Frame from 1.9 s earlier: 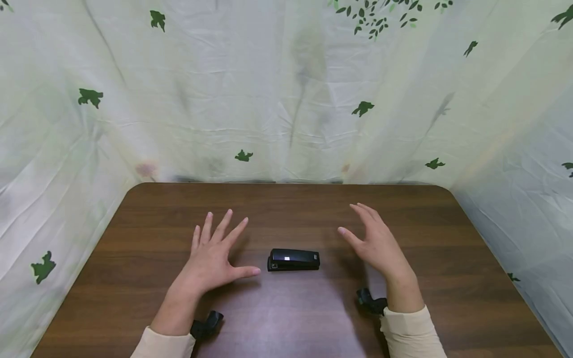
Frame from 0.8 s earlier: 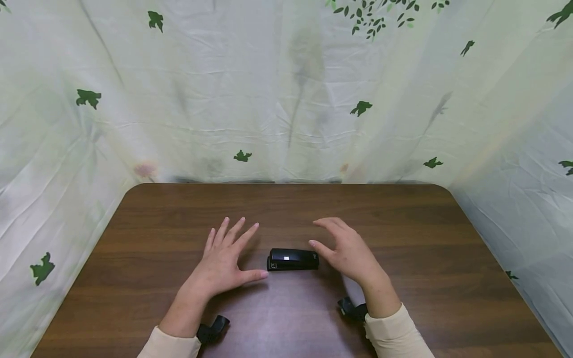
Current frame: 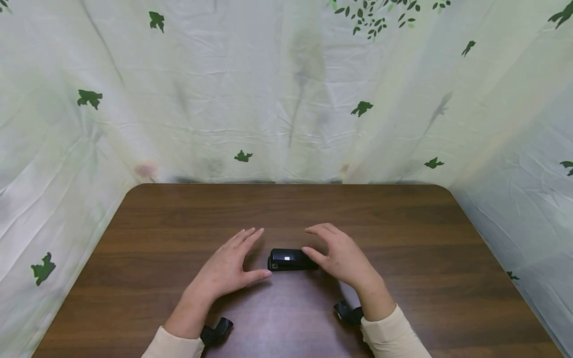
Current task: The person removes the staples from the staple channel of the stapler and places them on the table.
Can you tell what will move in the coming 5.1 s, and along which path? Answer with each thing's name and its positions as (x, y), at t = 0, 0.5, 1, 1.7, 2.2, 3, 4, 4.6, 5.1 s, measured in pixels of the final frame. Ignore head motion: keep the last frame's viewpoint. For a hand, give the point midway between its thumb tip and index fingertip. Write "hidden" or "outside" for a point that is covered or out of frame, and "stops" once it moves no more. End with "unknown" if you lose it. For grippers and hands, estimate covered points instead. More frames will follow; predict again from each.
left hand: (259, 250) (262, 253) (264, 259) (269, 264) stops
right hand: (295, 241) (289, 249) (285, 254) (280, 259) (280, 257) (288, 256) (303, 249) (301, 249) (297, 250)

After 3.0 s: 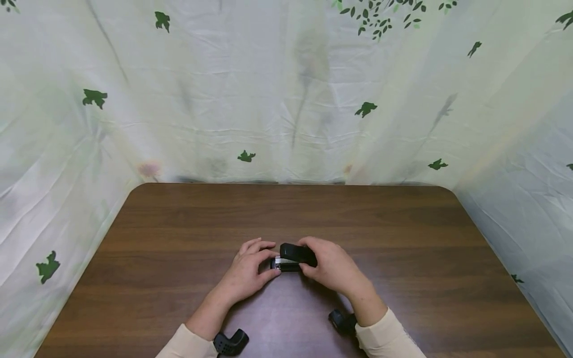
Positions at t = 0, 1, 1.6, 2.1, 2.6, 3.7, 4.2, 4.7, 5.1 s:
black stapler: (295, 259) (300, 263) (300, 264) (299, 263) (300, 264) (307, 263) stops
right hand: (291, 256) (306, 249) (304, 250) (300, 250) (300, 250) (334, 251) (335, 258) (314, 253) (303, 254)

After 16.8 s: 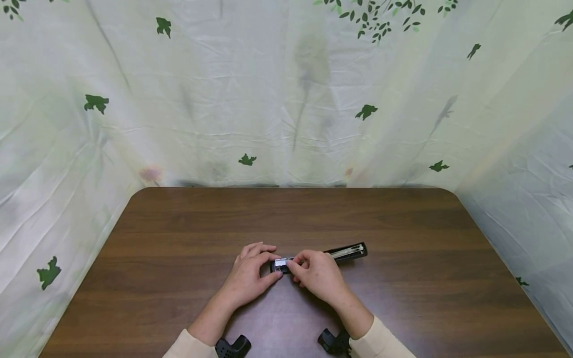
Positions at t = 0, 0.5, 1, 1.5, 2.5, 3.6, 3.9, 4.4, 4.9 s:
black stapler: (288, 267) (290, 268) (287, 268) hidden hidden (305, 259) stops
silver strip of staples: (289, 260) (288, 260) (288, 260) (285, 260) (284, 261) (282, 295) (282, 306) stops
right hand: (281, 266) (282, 264) (281, 266) (280, 264) (279, 263) (281, 293) (279, 302) stops

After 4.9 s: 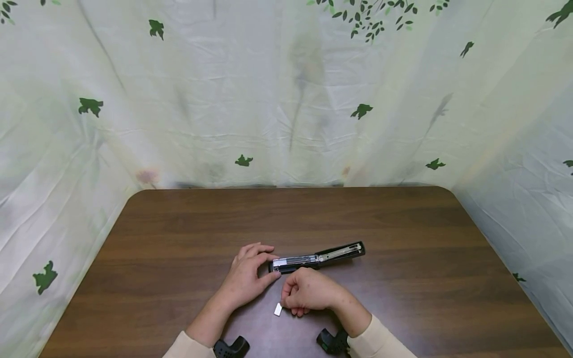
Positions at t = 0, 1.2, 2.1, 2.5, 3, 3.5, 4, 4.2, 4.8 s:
black stapler: (304, 262) (289, 267) (288, 267) (285, 269) stops
right hand: (276, 304) (283, 268) (282, 266) (279, 268) (278, 266) stops

